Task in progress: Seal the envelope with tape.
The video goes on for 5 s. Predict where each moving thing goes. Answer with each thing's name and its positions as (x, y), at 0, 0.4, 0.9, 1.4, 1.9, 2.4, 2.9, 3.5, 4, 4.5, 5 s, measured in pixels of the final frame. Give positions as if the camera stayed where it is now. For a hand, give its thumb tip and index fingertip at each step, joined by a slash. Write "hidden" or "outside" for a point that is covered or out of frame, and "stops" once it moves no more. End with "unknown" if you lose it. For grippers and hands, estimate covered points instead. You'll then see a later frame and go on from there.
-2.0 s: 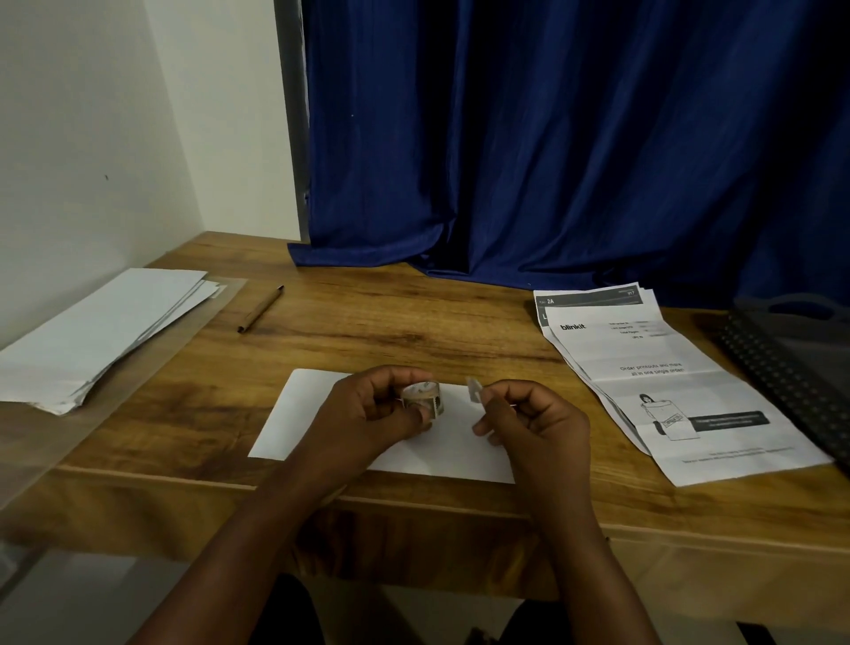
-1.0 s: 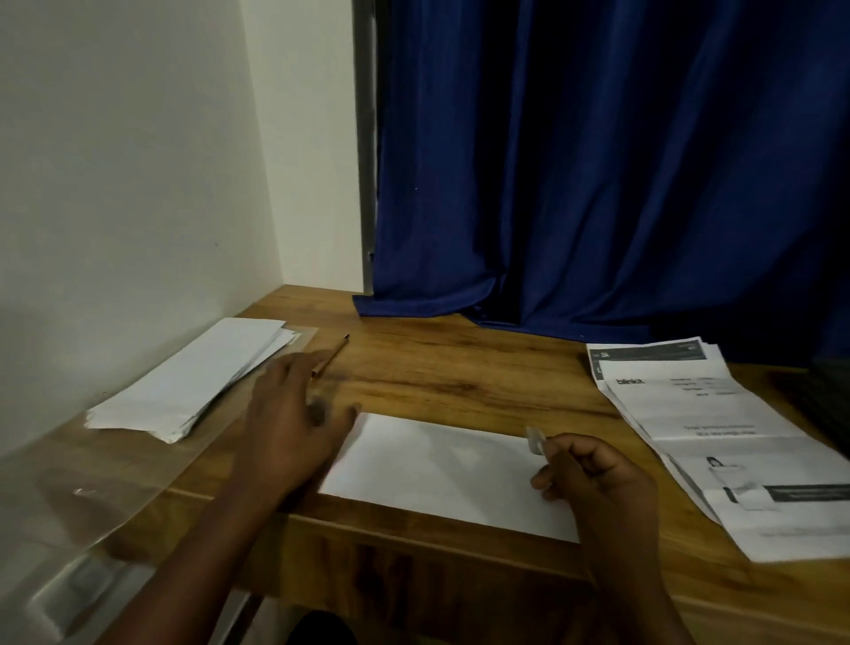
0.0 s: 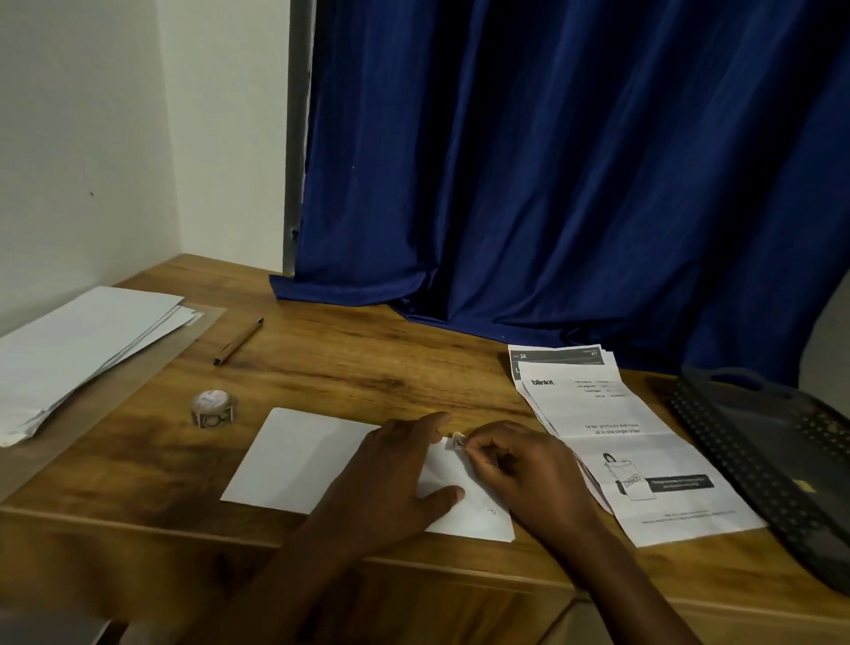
white envelope: (359, 465) (359, 465) (359, 465) (359, 465) (359, 465) (359, 465) (359, 465) (359, 465) (476, 442) outside outside
small piece of patterned tape: (456, 443) (455, 453) (458, 459) (461, 462) (461, 457) (461, 457) (461, 457) (461, 457) (551, 445) outside outside
left hand: (464, 488)/(447, 405) (464, 491)/(452, 442) (465, 489)/(460, 460) (466, 489)/(460, 460) (465, 491)/(462, 458) (466, 487)/(459, 444) (467, 487)/(458, 439) (474, 490)/(458, 397) (486, 484)/(474, 394) (557, 510)/(539, 432) (558, 513)/(537, 448)
right hand: (469, 453)/(467, 449) (466, 462)/(460, 459) (469, 470)/(458, 460) (471, 471)/(452, 446) (473, 466)/(461, 431) (472, 472)/(461, 438) (469, 487)/(455, 470) (459, 427)/(449, 411) (508, 420)/(510, 422) outside (848, 499)/outside

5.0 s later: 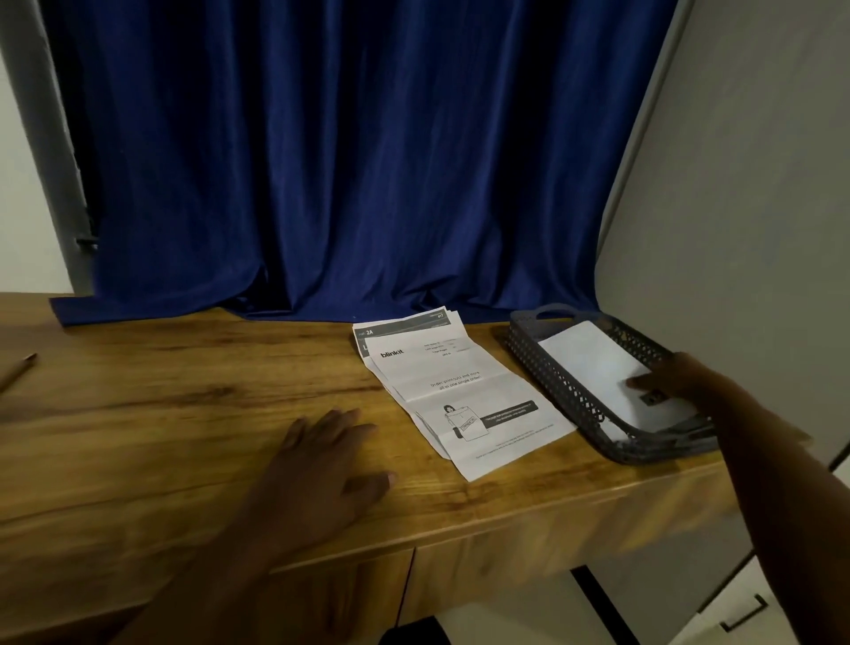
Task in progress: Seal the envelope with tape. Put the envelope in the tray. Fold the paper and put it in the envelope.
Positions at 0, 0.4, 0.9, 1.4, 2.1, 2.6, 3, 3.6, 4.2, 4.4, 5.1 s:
white envelope: (614, 376) (559, 378) stops
small piece of patterned tape: (653, 396) (643, 422) (643, 422) (643, 422) hidden hidden hidden hidden hidden hidden hidden
printed blinkit paper sheet: (462, 395) (462, 395) (462, 395) (457, 384) (243, 464) (202, 496) (219, 484) (204, 497) (205, 528) (203, 485) (221, 457)
left hand: (391, 475)/(379, 418) (391, 474)/(380, 418) (390, 471)/(376, 414) (390, 470)/(376, 414) (211, 449)/(201, 397) (199, 487)/(198, 426) (208, 490)/(208, 431) (156, 503)/(135, 433) (105, 475)/(117, 491) outside/(87, 436) (183, 465)/(154, 390)
right hand: (628, 390)/(647, 376) (556, 332)/(559, 341) (396, 406)/(428, 380) (417, 386)/(427, 388) (279, 525)/(255, 523) (219, 476)/(213, 438) (212, 488)/(238, 428) (305, 457)/(324, 406) (260, 594)/(211, 542) (283, 538)/(249, 507) (329, 405)/(372, 358)

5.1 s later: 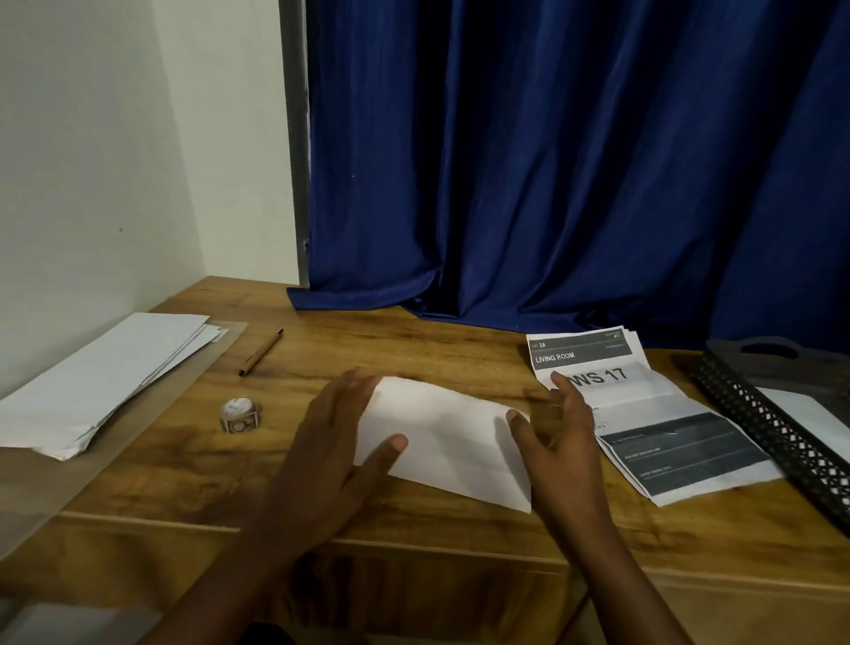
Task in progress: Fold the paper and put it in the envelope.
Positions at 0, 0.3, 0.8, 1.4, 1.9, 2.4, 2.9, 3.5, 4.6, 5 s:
printed blinkit paper sheet: (442, 439) (441, 438) (437, 457) (441, 485) (438, 466) (425, 464) (438, 467) (423, 499) (414, 460) (429, 456)
left hand: (404, 439)/(378, 371) (421, 476)/(418, 425) (417, 538)/(412, 451) (367, 537)/(384, 488) (395, 457)/(379, 385) (407, 474)/(412, 413) (405, 476)/(410, 419) (381, 427)/(381, 386) (388, 440)/(398, 426) (257, 331)/(256, 309)
right hand: (513, 410)/(556, 370) (468, 451)/(468, 418) (472, 537)/(481, 442) (515, 539)/(500, 506) (492, 471)/(522, 407) (430, 470)/(435, 417) (444, 514)/(466, 431) (428, 576)/(421, 483) (406, 432)/(419, 421) (430, 420)/(436, 424)

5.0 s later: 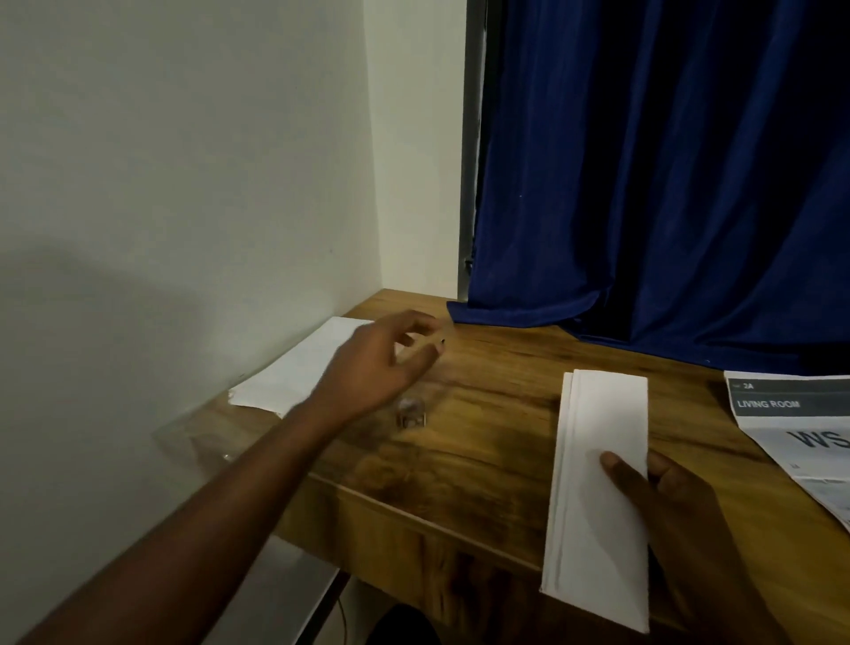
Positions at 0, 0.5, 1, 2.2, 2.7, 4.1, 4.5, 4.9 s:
printed blinkit paper sheet: (599, 492) (597, 497) (598, 496) (751, 630) outside outside outside outside
white envelope: (299, 368) (328, 352) (332, 345) (601, 423) (607, 463) (607, 460) (605, 458) (610, 453)
left hand: (439, 341)/(437, 321) (351, 378)/(317, 365) (335, 362)/(313, 350) (627, 468)/(627, 470) (717, 617)/(753, 439) (726, 606)/(764, 447) (723, 592)/(750, 442) (725, 590)/(754, 447)
right hand: (602, 453)/(609, 459) (593, 458)/(608, 467) (594, 461)/(608, 466) (701, 487)/(689, 496) (742, 530)/(768, 588) (716, 527)/(737, 551) (731, 500)/(743, 558) (722, 517)/(741, 554)

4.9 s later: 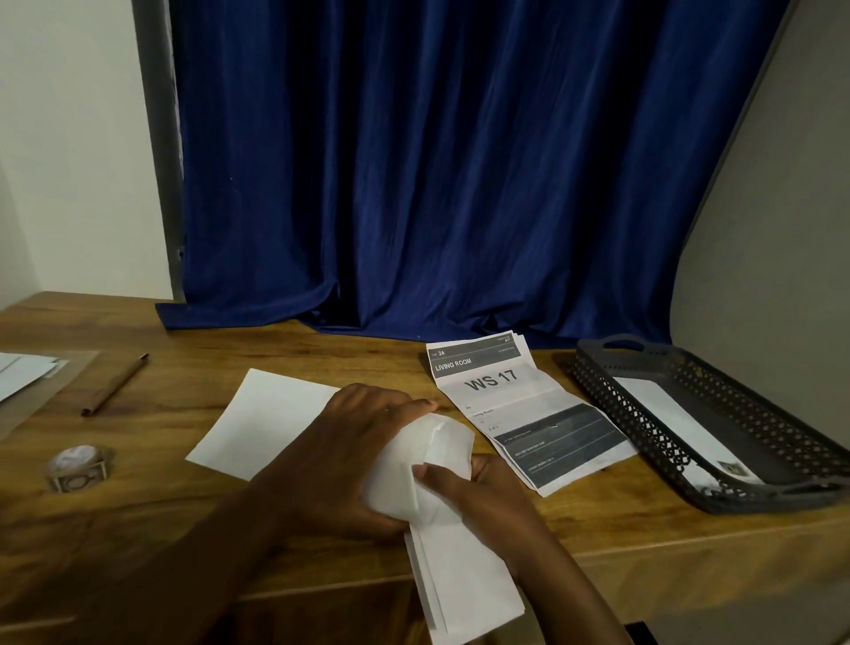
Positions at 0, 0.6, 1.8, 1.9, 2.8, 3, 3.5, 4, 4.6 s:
printed blinkit paper sheet: (458, 565) (536, 468) (451, 443) (459, 448) (412, 441) (415, 443) hidden hidden hidden
white envelope: (329, 443) (297, 429) (300, 429) (298, 429) (304, 431) (305, 432) (307, 456) (300, 454) (300, 455)
left hand: (418, 529)/(431, 406) (407, 495)/(406, 381) (413, 503)/(415, 390) (412, 499)/(412, 386) (413, 502)/(418, 391) (415, 502)/(420, 395) (400, 473)/(405, 424) (396, 471)/(405, 423) (395, 472)/(410, 432)
right hand: (415, 469)/(428, 494) (527, 456)/(532, 401) (421, 439)/(468, 378) (459, 437)/(510, 383) (405, 450)/(402, 462) (407, 456)/(400, 462) (466, 432)/(460, 416) (434, 483)/(413, 454) (415, 487)/(404, 447)

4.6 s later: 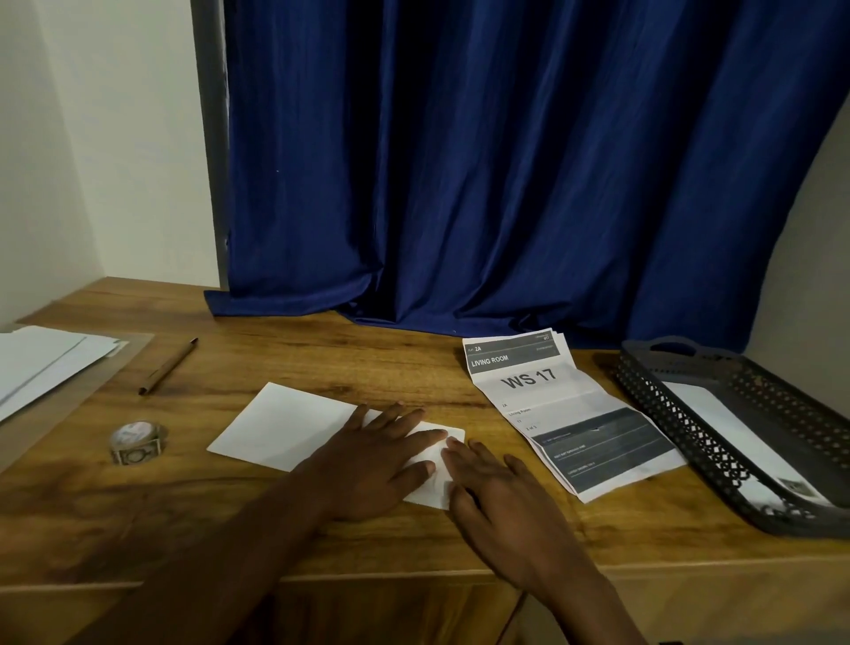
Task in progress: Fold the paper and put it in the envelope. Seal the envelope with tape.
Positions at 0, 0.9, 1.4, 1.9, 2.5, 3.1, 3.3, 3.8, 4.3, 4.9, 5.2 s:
small roll of patterned tape: (137, 443) (137, 443) (137, 443) (137, 443) (137, 443) (169, 422) (264, 414) (333, 456) (334, 461) (311, 430) (196, 396)
white envelope: (340, 443) (346, 469) (332, 538) (344, 460) (284, 489) stops
small piece of patterned tape: hidden hidden hidden hidden hidden hidden hidden hidden (351, 465) (382, 440) (380, 446)
left hand: (431, 466)/(446, 427) (390, 482)/(385, 411) (201, 549)/(233, 492) (266, 444)/(207, 366) (200, 435)/(142, 350) (180, 440)/(178, 379) (273, 437)/(272, 388) (343, 480)/(349, 435) (341, 485)/(345, 440) (321, 450)/(320, 412) (225, 416)/(202, 385)
right hand: (452, 483)/(440, 441) (406, 604)/(433, 478) (486, 540)/(474, 516) (459, 430)/(472, 405) (442, 460)/(450, 438) (435, 459)/(437, 432) (406, 459)/(409, 430) (357, 449)/(353, 431) (367, 463)/(360, 461) (397, 441)/(388, 442) (393, 445)/(386, 446)

